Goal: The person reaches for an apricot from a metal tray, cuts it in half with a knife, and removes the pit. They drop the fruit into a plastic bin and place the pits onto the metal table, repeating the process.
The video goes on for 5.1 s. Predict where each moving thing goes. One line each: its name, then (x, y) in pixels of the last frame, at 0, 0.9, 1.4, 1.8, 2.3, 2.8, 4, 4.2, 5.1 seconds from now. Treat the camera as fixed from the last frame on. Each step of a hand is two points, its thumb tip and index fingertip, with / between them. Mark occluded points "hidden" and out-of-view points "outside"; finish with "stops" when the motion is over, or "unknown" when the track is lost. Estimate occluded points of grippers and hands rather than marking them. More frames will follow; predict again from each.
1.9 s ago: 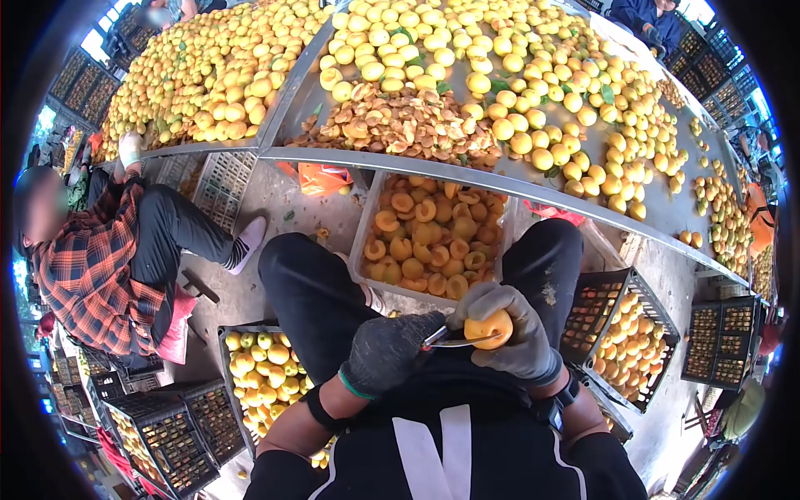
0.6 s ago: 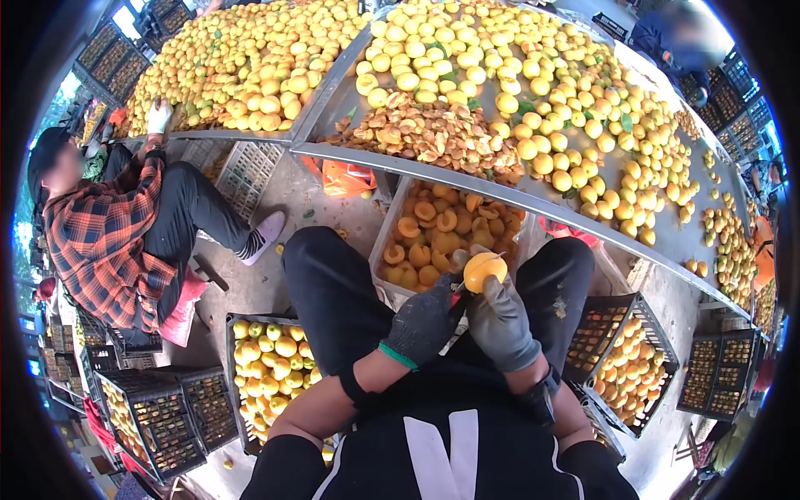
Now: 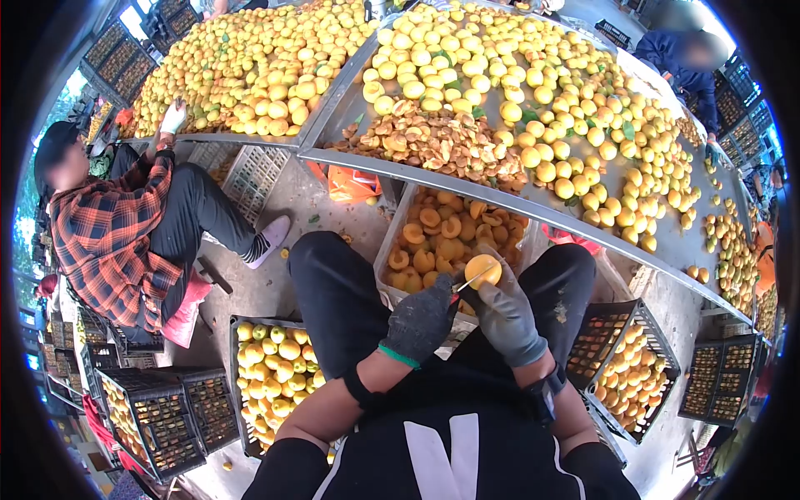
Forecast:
curved knife with red handle: (458, 289) (452, 290) (463, 311) (472, 342) (469, 330) (467, 335) (405, 237) (411, 237) (386, 268)
orange apricot: (482, 271) (476, 275) (470, 310) (476, 324) (480, 315) (487, 323) (471, 308) (448, 344) (451, 336)
left hand: (458, 301)/(447, 283) (448, 298)/(445, 276) (474, 338)/(473, 277) (468, 346)/(490, 305) (480, 348)/(494, 302) (486, 355)/(502, 312) (437, 248)/(445, 233) (436, 253)/(456, 241) (424, 265)/(429, 276)
right hand: (495, 280)/(477, 257) (490, 274)/(474, 260) (488, 287)/(453, 300) (477, 289)/(449, 295) (488, 296)/(466, 297) (466, 318)/(482, 285) (476, 289)/(459, 284) (456, 311)/(427, 330) (449, 336)/(444, 312)

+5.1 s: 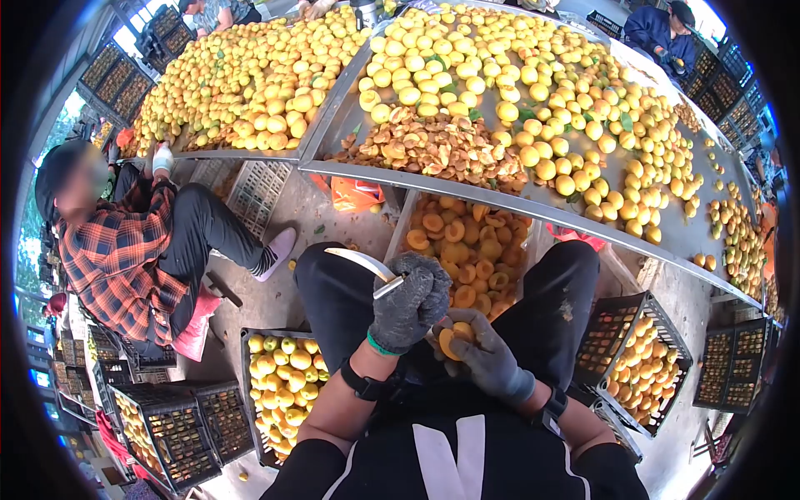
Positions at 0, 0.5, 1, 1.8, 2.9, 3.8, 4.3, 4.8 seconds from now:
curved knife with red handle: (388, 276) (394, 279) (406, 279) (366, 277) (389, 267) (405, 275) stops
orange apricot: (456, 340) (458, 349) (457, 356) (498, 217) hidden hidden hidden hidden
yellow apricot: hidden hidden hidden hidden hidden hidden (660, 213) (656, 193)
left hand: (424, 272)/(430, 282) (420, 270)/(426, 283) (425, 262)/(438, 273) (362, 253)/(372, 263) (403, 255)/(406, 266) (424, 275)/(422, 279) (420, 288)/(425, 280) (432, 280)/(434, 279)
right hand: (454, 340)/(448, 316) (452, 357)/(450, 332) (445, 364)/(446, 352) (514, 185)/(490, 203) (533, 159)/(529, 137) (568, 194)/(574, 179) (646, 212)/(648, 207) (671, 212)/(661, 184)

